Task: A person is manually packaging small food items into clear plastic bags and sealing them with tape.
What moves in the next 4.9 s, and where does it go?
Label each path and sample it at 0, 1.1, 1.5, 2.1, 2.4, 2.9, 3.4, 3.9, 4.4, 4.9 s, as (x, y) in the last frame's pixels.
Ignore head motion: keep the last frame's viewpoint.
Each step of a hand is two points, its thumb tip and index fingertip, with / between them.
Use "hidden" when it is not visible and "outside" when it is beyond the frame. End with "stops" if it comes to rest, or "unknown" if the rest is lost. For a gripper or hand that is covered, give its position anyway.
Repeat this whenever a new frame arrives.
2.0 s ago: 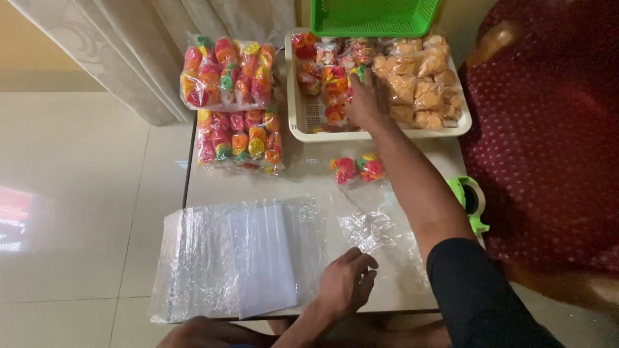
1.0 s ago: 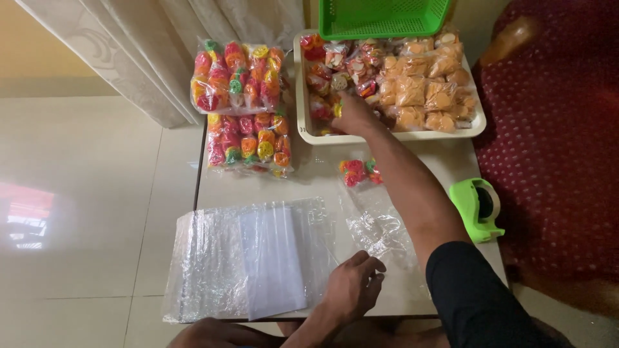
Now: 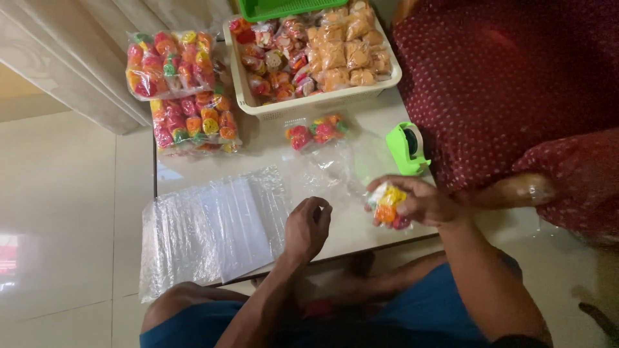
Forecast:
pink and white snack packet: (298, 136) (298, 136) (298, 136) (298, 136) (291, 134) (293, 136) (271, 147) stops
yellow and red snack packet: (389, 205) (293, 148) (293, 146) (299, 142) (300, 147) (301, 156) (303, 165) (316, 152) (299, 142) (292, 140)
left hand: (327, 209)/(326, 207) (332, 211)/(333, 207) (335, 210)/(335, 206) (337, 210)/(336, 208) (337, 209)/(336, 208) (336, 210)/(336, 208) (333, 209)/(332, 204) (334, 209)/(334, 206) (339, 213)/(338, 212) (339, 213)/(338, 213)
right hand: (398, 212)/(369, 190) (284, 158)/(291, 138) (279, 155)/(297, 131) (281, 145)/(300, 139) (287, 143)/(311, 129) (295, 149)/(298, 145) (286, 164)/(295, 144) (307, 163)/(320, 147) (303, 150)/(305, 135) (292, 150)/(296, 150)

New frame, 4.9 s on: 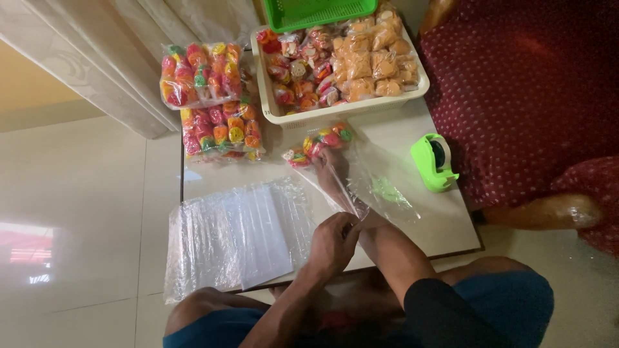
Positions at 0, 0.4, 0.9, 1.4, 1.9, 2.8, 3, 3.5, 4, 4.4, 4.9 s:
clear plastic bag: (346, 178) (341, 177) (339, 177) (341, 177) (338, 176) (335, 173) (332, 175) (331, 172) (326, 173) (332, 175) (337, 178)
multicolored snack packet: (330, 96) (330, 96) (330, 96) (330, 96) (330, 96) (330, 96) (330, 96) (324, 87) (321, 93) (325, 87) (399, 138)
left hand: (360, 225)/(359, 225) (352, 223)/(352, 219) (354, 225)/(353, 222) (354, 223)/(352, 222) (352, 223)/(352, 220) (341, 223)/(340, 218) (340, 222)/(339, 216) (343, 222)/(343, 219) (342, 224)/(342, 221) (342, 223)/(342, 223) (344, 220)/(344, 214)
right hand: (313, 158)/(317, 159) (326, 154)/(340, 149) (310, 161)/(326, 131) (310, 159)/(319, 131) (316, 163)/(331, 137) (369, 235)/(360, 229) (356, 181)/(350, 181) (325, 99)/(329, 96) (322, 103)/(325, 102) (329, 85)/(323, 82) (419, 133)/(406, 126)

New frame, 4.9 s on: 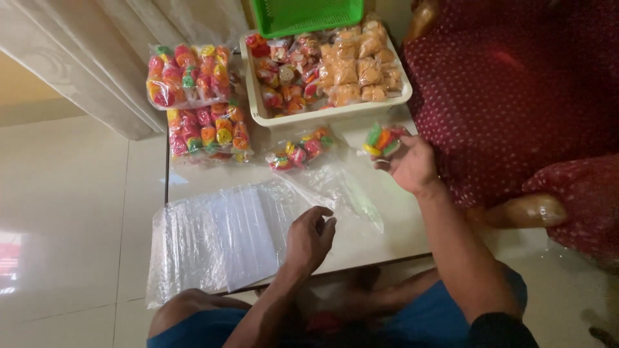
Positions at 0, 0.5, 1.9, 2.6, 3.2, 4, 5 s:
clear plastic bag: (324, 180) (329, 183) (348, 200) (340, 203) stops
yellow and red snack packet: (296, 154) (296, 154) (296, 154) (310, 173) (310, 172) (314, 171) (315, 172)
multicolored snack packet: (384, 142) (355, 228) (337, 175) (332, 173) (327, 178) (329, 175) (326, 173)
left hand: (331, 221)/(331, 215) (334, 223)/(335, 216) (308, 160)/(304, 153) (310, 157)/(305, 151) (311, 159)/(307, 151) (317, 157)/(313, 155) (315, 156)/(314, 154)
right hand: (402, 137)/(391, 130) (357, 220)/(354, 218) (324, 171)/(336, 165) (317, 176)/(317, 161) (321, 193)/(319, 168) (324, 186)/(326, 161) (320, 157)/(322, 166)

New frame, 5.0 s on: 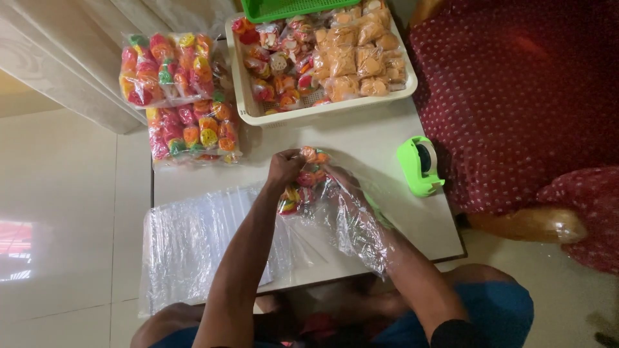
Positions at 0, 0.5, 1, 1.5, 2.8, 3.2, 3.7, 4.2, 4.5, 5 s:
clear plastic bag: (339, 208) (340, 205) (340, 203) (330, 204) (327, 201) (327, 199) (326, 203) (321, 201) (319, 203) (314, 208)
pink and white snack packet: (288, 202) (288, 202) (288, 202) (279, 195) (270, 186) (268, 187) (262, 185) (258, 206) stops
yellow and red snack packet: (306, 179) (305, 178) (305, 176) (288, 179) stops
multicolored snack packet: (320, 176) (322, 176) (320, 180) (290, 197) (291, 188) (276, 200) stops
left hand: (307, 159)/(307, 155) (306, 167)/(311, 154) (310, 162)/(309, 143) (282, 179)/(277, 172) (285, 189)/(270, 169) (289, 188)/(267, 169) (273, 181)/(259, 175) (385, 313)/(340, 251) (348, 261)/(333, 231) (325, 262)/(327, 256)
right hand: (315, 156)/(317, 164) (319, 173)/(320, 165) (311, 199)/(329, 161) (297, 203)/(305, 184) (306, 177)/(296, 182) (302, 193)/(302, 190) (293, 178)/(290, 178) (290, 171)/(293, 185) (307, 160)/(303, 161) (304, 192)/(306, 196)

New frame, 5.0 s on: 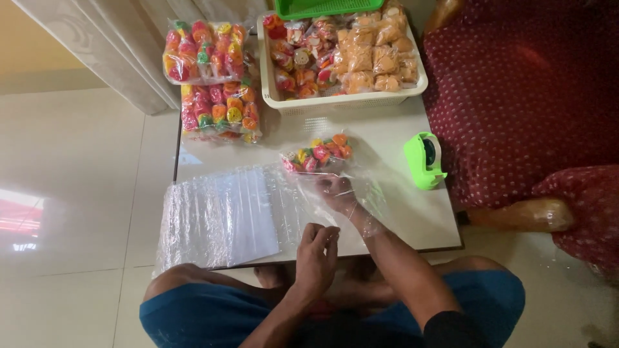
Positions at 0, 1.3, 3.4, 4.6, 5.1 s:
clear plastic bag: (329, 186) (329, 183) (331, 169) (317, 160) (313, 160)
left hand: (335, 236)/(337, 230) (319, 236)/(319, 230) (314, 215)/(315, 209) (318, 214)/(315, 217) (307, 209)/(307, 211)
right hand: (317, 179)/(318, 185) (312, 166)/(315, 173) (345, 197)/(339, 175) (291, 84)/(289, 66) (282, 72)/(288, 89)

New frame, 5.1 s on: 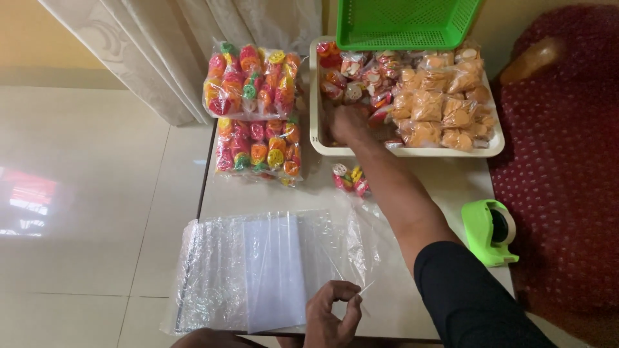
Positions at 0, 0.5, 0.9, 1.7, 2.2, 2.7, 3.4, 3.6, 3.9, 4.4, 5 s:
clear plastic bag: (366, 235) (379, 242) (392, 252) (392, 250) (386, 245) (387, 242) (386, 243) (387, 245) (388, 245) (388, 234) (379, 228)
orange and pink snack packet: (331, 124) (362, 130) (454, 218) (402, 265) (387, 211) stops
left hand: (355, 298)/(354, 301) (360, 295)/(355, 278) (373, 287)/(368, 282) (389, 298)/(385, 298) (388, 301)/(385, 300) (388, 298)/(386, 297) (386, 296)/(383, 294) (385, 294)/(382, 294) (387, 296)/(383, 296) (380, 295)/(379, 300) (376, 291)/(374, 296)
right hand: (332, 112)/(334, 130) (363, 135)/(367, 128) (454, 200)/(447, 177) (390, 252)/(394, 244) (372, 209)/(391, 194) (365, 203)/(389, 188) (368, 266)/(388, 236) (390, 322)/(381, 294) (424, 265)/(414, 245) (384, 138)/(381, 131) (378, 124)/(375, 118)

